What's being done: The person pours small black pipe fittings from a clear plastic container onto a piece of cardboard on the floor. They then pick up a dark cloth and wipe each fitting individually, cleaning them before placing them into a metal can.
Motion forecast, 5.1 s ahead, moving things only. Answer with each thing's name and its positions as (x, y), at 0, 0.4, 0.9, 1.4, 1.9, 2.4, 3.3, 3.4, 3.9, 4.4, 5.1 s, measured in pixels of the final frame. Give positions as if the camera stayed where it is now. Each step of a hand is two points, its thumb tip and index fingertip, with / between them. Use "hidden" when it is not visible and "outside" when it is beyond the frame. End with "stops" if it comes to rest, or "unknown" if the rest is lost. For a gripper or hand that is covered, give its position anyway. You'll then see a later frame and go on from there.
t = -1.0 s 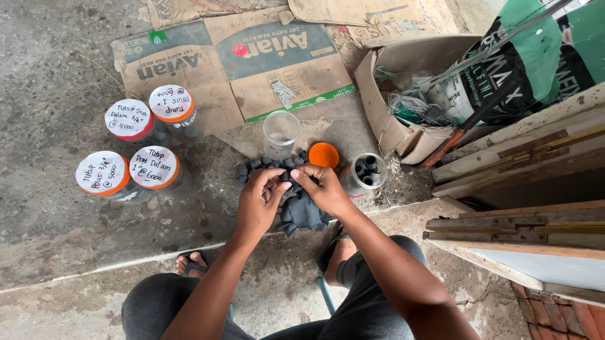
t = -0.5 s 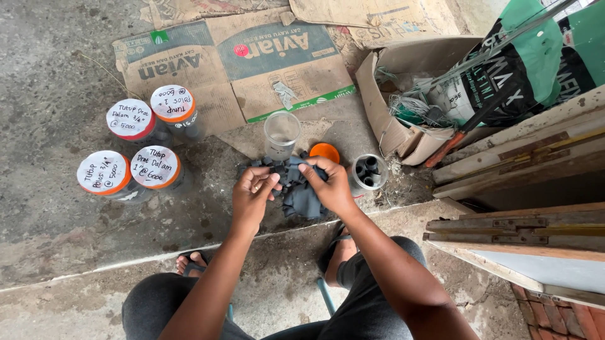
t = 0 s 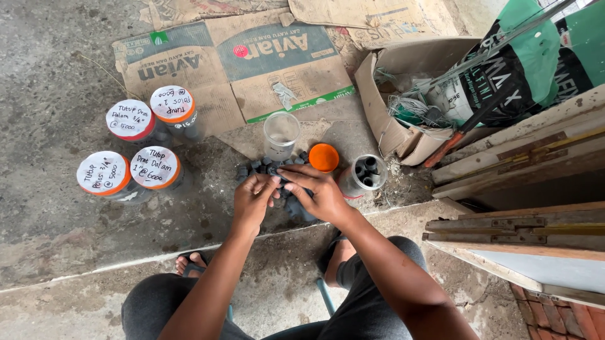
dark gray cloth: (299, 206) (300, 207) (303, 213) (299, 200) (303, 208) (305, 206) (309, 195) (308, 196) (301, 203) (301, 208) (301, 203)
small black pipe fitting: (280, 180) (282, 182) (289, 176) (277, 180) (285, 171) (292, 181) (290, 181) (290, 181) (279, 177) stops
left hand: (276, 178)/(276, 181) (278, 179)/(276, 182) (281, 179)/(284, 167) (275, 178)/(276, 174) (279, 178)/(275, 164) (290, 186)/(289, 175) (290, 186)/(287, 178) (289, 185)/(287, 178) (271, 175)/(274, 177) (277, 178)/(276, 174) (279, 183)/(277, 172)
right hand: (286, 180)/(277, 170) (290, 182)/(278, 170) (300, 167)/(289, 171) (290, 179)/(283, 166) (296, 172)/(292, 165) (297, 172)/(300, 167) (311, 159)/(307, 157) (305, 163)/(302, 159) (292, 176)/(287, 172) (285, 185)/(283, 170) (288, 181)/(286, 170)

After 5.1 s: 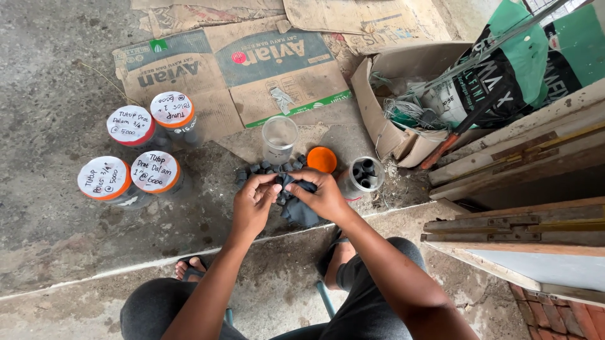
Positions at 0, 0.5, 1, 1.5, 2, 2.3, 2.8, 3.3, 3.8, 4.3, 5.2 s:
left hand: (277, 185)/(275, 175) (276, 183)/(274, 180) (281, 188)/(275, 180) (282, 187)/(279, 174) (278, 185)/(276, 171) (273, 185)/(279, 168) (276, 186)/(277, 173) (276, 184)/(276, 172) (281, 187)/(279, 173) (269, 180)/(266, 165) (277, 185)/(280, 173)
right hand: (286, 183)/(284, 173) (295, 174)/(290, 166) (293, 179)/(284, 172) (296, 176)/(288, 173) (295, 180)/(289, 177) (303, 171)/(297, 165) (297, 173)/(293, 173) (297, 174)/(293, 172) (298, 176)/(293, 171) (305, 169)/(304, 164) (294, 181)/(289, 175)

